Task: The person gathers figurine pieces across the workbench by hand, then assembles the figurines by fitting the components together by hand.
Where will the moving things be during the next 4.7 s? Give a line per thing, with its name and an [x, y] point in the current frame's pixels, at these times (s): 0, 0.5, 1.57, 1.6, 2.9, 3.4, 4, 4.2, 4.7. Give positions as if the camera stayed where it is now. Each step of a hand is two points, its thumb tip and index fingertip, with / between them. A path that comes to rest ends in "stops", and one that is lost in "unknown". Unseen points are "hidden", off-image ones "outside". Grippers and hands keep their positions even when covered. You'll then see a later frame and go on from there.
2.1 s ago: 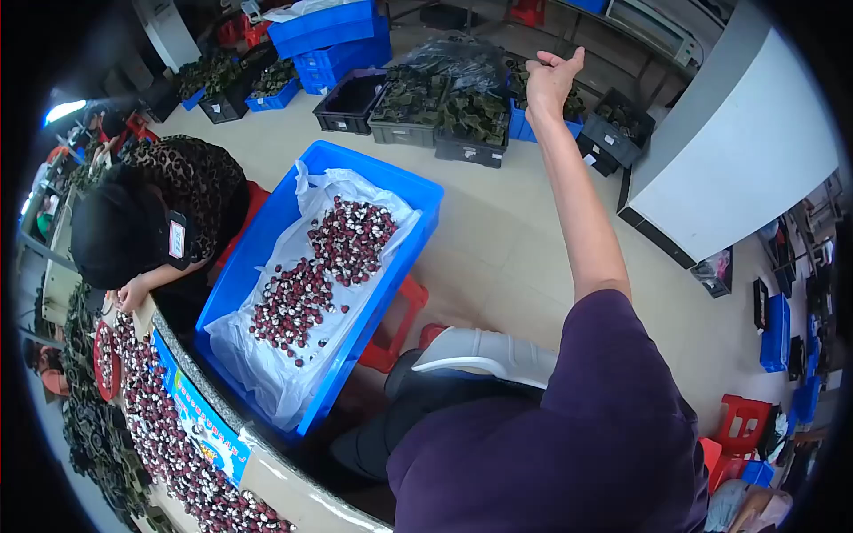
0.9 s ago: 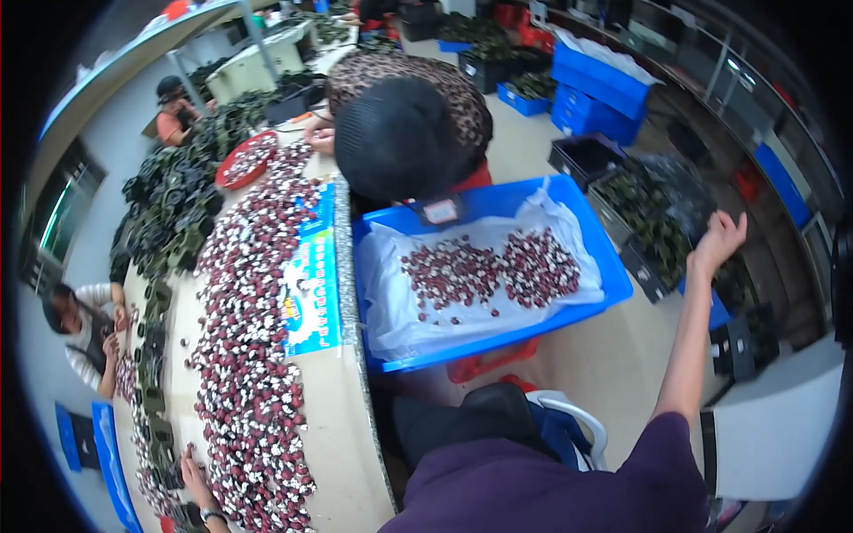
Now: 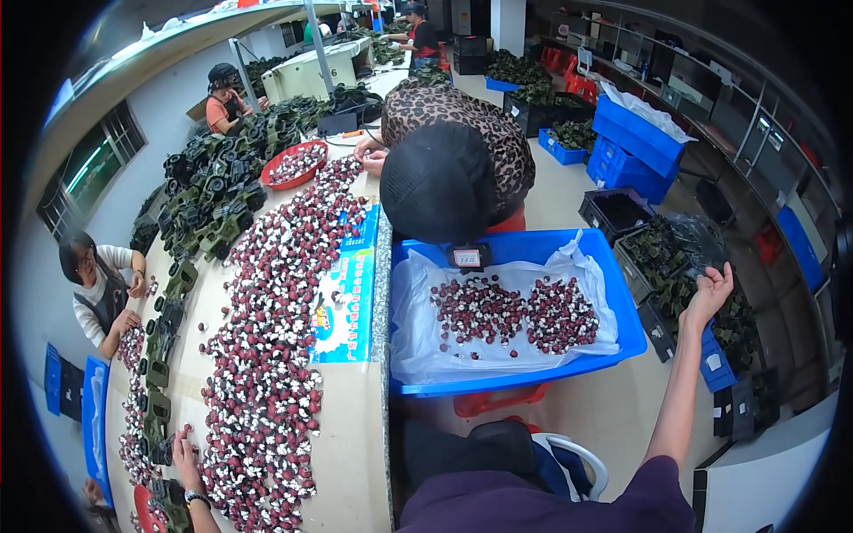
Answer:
right hand: [701, 275]/[726, 264] [695, 269]/[714, 263] [673, 267]/[693, 257] [670, 266]/[690, 256] [662, 271]/[683, 259] [654, 271]/[673, 258] [635, 258]/[632, 254] [574, 245]/[567, 263] [253, 307]/[249, 311]

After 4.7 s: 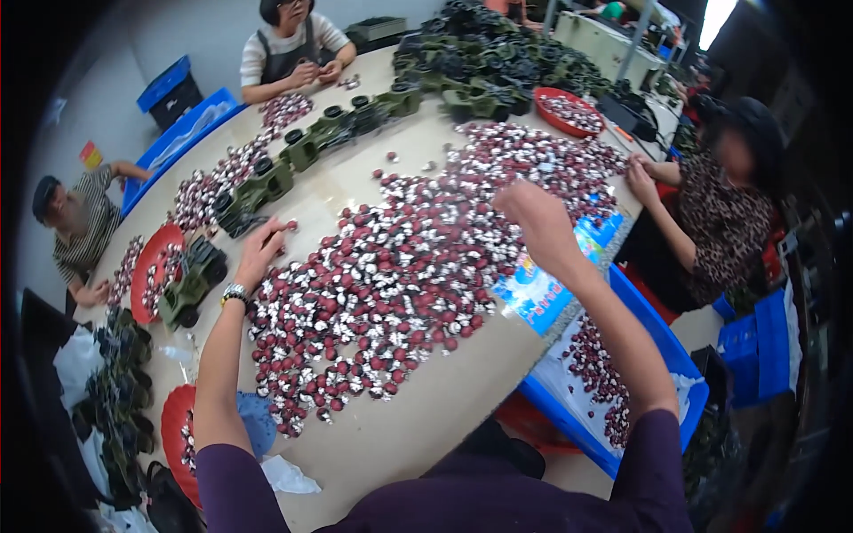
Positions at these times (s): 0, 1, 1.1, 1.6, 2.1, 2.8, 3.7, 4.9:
pile of red and white figurines: [426, 253] [404, 272] [401, 272] [413, 269] [448, 238] [448, 238] [421, 267] [417, 274]
left hand: [280, 236]/[285, 228] [321, 259]/[326, 243] [322, 268]/[328, 249] [337, 322]/[330, 274] [378, 382]/[356, 327] [420, 382]/[435, 347] [422, 390]/[440, 358] [427, 379]/[444, 350]
right hand: [512, 204]/[501, 202] [370, 211]/[373, 206] [374, 210]/[378, 206] [384, 244]/[373, 233] [314, 236]/[313, 225] [315, 275]/[312, 251] [355, 181]/[350, 169] [508, 146]/[508, 145]

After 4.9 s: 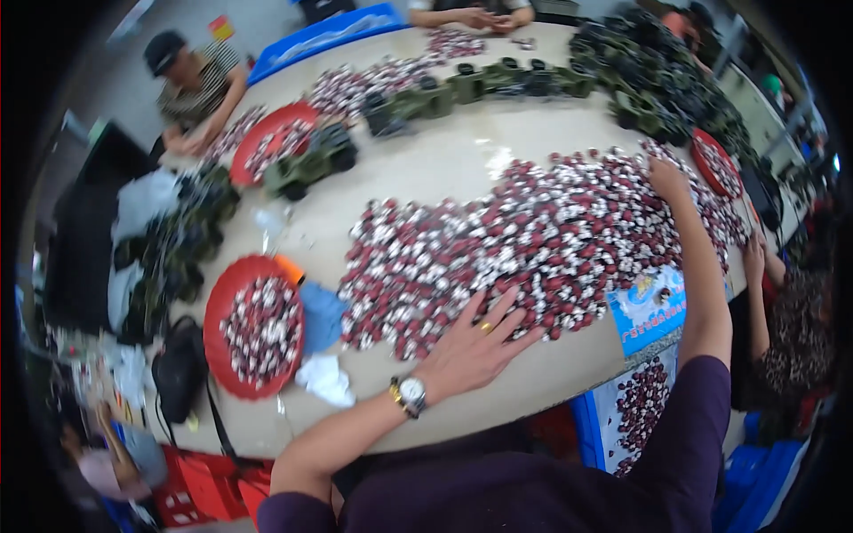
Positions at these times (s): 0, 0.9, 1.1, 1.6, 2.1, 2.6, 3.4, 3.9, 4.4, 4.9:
pile of red and white figurines: [533, 247] [527, 251] [495, 277] [500, 284] [489, 304] [477, 324] [448, 334] stops
crumpled white tissue: [324, 380] [324, 380] [314, 373] [323, 373] [323, 373] [292, 380] [298, 395] stops
small red and white figurine: hidden hidden hidden hidden hidden hidden [369, 404] [373, 412] [328, 432] [353, 438]
small red and white figurine: hidden hidden hidden hidden hidden hidden hidden hidden [401, 392] [386, 414]
left hand: [511, 348]/[540, 328] [425, 391]/[379, 337] [409, 372]/[353, 319] [439, 373]/[400, 322] [423, 397]/[409, 355] [349, 386]/[326, 353] [353, 404]/[368, 380] [348, 408]/[369, 393] [312, 410]/[332, 413] [372, 413]/[385, 406]
right hand: [655, 169]/[654, 167] [358, 216]/[372, 191] [352, 248]/[363, 223] [382, 289]/[383, 275] [449, 377]/[428, 325] [369, 335]/[354, 314] [371, 414]/[360, 392] [393, 412]/[401, 406] [412, 398]/[403, 384] [389, 426]/[376, 401]

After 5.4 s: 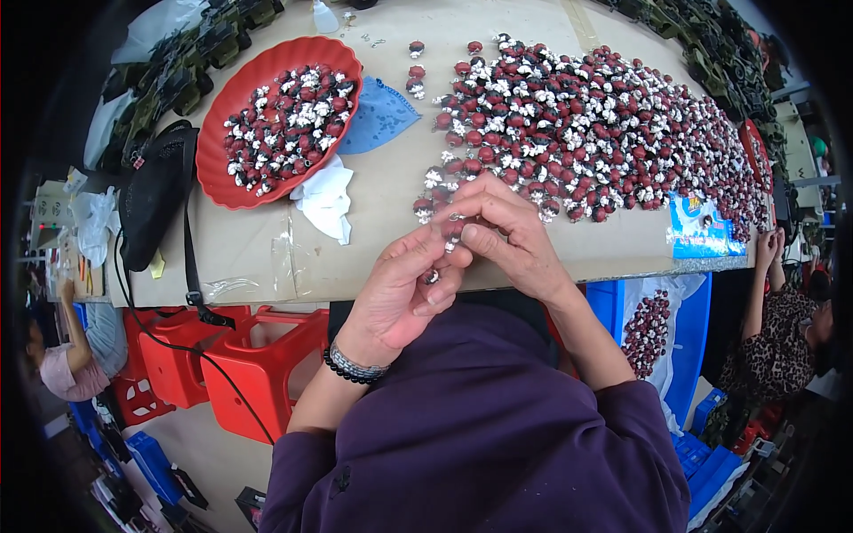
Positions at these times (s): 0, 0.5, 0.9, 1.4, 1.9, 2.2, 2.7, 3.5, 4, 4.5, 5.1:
small red and white figurine: [431, 276] [403, 282] [393, 287] [396, 274] [414, 275] [409, 279] [387, 279] [420, 274] [396, 292] [390, 280] [422, 260]
small red and white figurine: [452, 235] [414, 247] [400, 249] [403, 254] [405, 259] [407, 263] hidden hidden hidden hidden hidden
small red and white figurine: [422, 209] [422, 209] [421, 212] [441, 208] [426, 224] [416, 233] hidden hidden hidden hidden hidden
small red and white figurine: hidden hidden hidden hidden hidden [450, 206] [451, 205] [447, 223] [404, 260] [411, 262] hidden
small red and white figurine: hidden hidden hidden hidden hidden hidden hidden hidden [431, 176] [437, 163] [447, 202]
left hand: [434, 234]/[456, 242] [385, 228]/[435, 248] [376, 232]/[422, 245] [393, 216]/[423, 230] [420, 212]/[447, 222] [389, 207]/[437, 235] [362, 218]/[395, 257] [428, 215]/[443, 230] [381, 258]/[419, 245] [388, 238]/[416, 238] [424, 203]/[443, 194]
right hand: [461, 231]/[445, 217] [464, 221]/[454, 201] [434, 220]/[422, 196] [441, 221]/[442, 189] [440, 240]/[434, 214] [472, 206]/[472, 188] [461, 215]/[457, 199] [446, 233]/[453, 209] [461, 188]/[454, 155] [442, 169]/[435, 156] [454, 211]/[467, 196]

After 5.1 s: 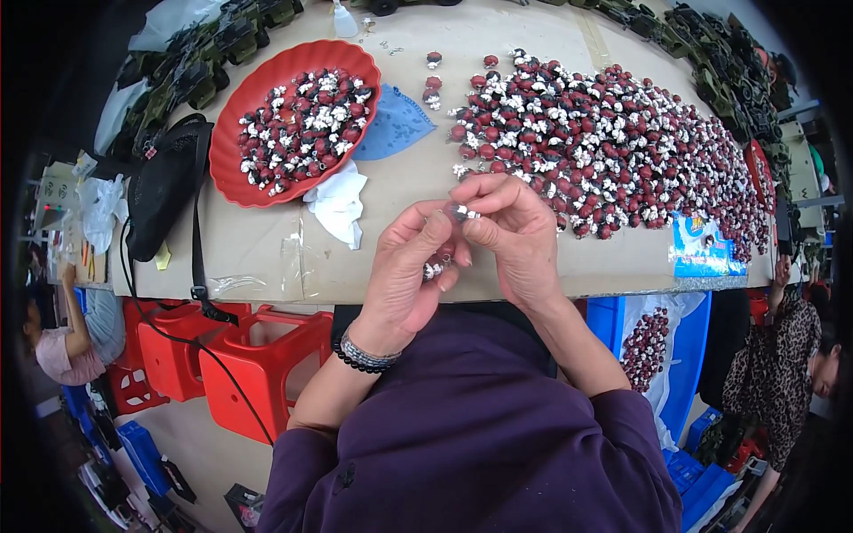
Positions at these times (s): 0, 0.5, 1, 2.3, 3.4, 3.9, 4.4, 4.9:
small red and white figurine: [432, 269] [432, 273] [390, 279] [427, 280] [403, 281] [439, 284] [443, 283] [416, 290]
small red and white figurine: [460, 213] [455, 227] [389, 245] hidden hidden hidden hidden hidden
small red and white figurine: hidden hidden [466, 193] [455, 237] [425, 256] hidden hidden hidden
small red and white figurine: hidden hidden hidden hidden hidden [500, 200] [467, 229] [421, 249]
left hand: [437, 213]/[455, 205] [431, 215]/[454, 216] [367, 229]/[395, 228] [437, 225]/[466, 219] [378, 233]/[410, 244] [454, 224]/[475, 226] [452, 225]/[477, 209] [402, 227]/[432, 236]
right hand: [466, 223]/[479, 208] [457, 247]/[474, 231] [479, 208]/[474, 178] [462, 251]/[476, 229] [490, 219]/[486, 195] [502, 210]/[509, 186] [475, 255]/[479, 261] [520, 195]/[520, 183]

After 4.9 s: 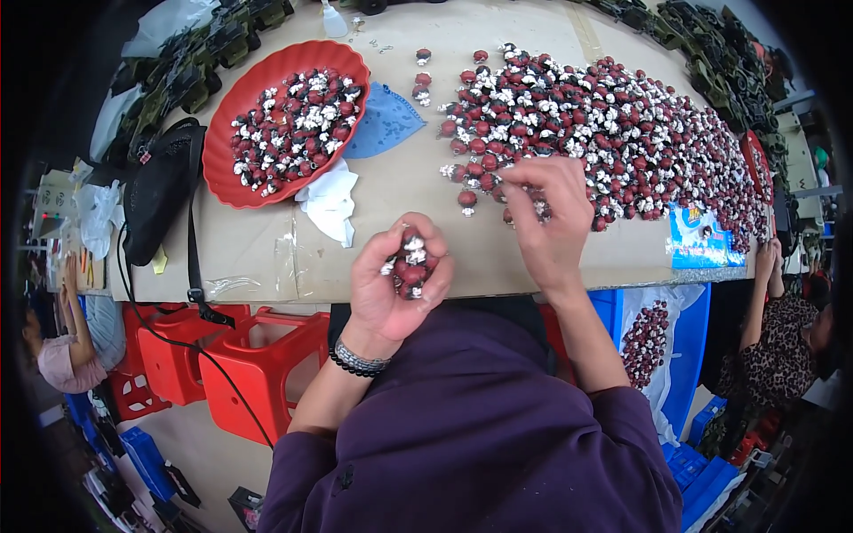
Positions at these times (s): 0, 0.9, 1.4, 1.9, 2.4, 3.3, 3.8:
small red and white figurine: [409, 286] [437, 283] [438, 289] [429, 295] hidden hidden hidden
small red and white figurine: [467, 201] [473, 228] [459, 242] [441, 248] hidden hidden hidden
small red and white figurine: hidden hidden hidden hidden [491, 177] [460, 232] [460, 231]
left hand: [393, 224]/[424, 232] [457, 231]/[465, 229] [446, 233]/[467, 239] [418, 225]/[462, 250] [303, 103]/[265, 82] [446, 225]/[457, 223] [446, 226]/[459, 220]
right hand: [512, 188]/[511, 176] [471, 243]/[471, 208] [454, 255]/[466, 217] [444, 281]/[450, 227] [503, 183]/[497, 165] [468, 233]/[448, 211] [469, 215]/[449, 206]

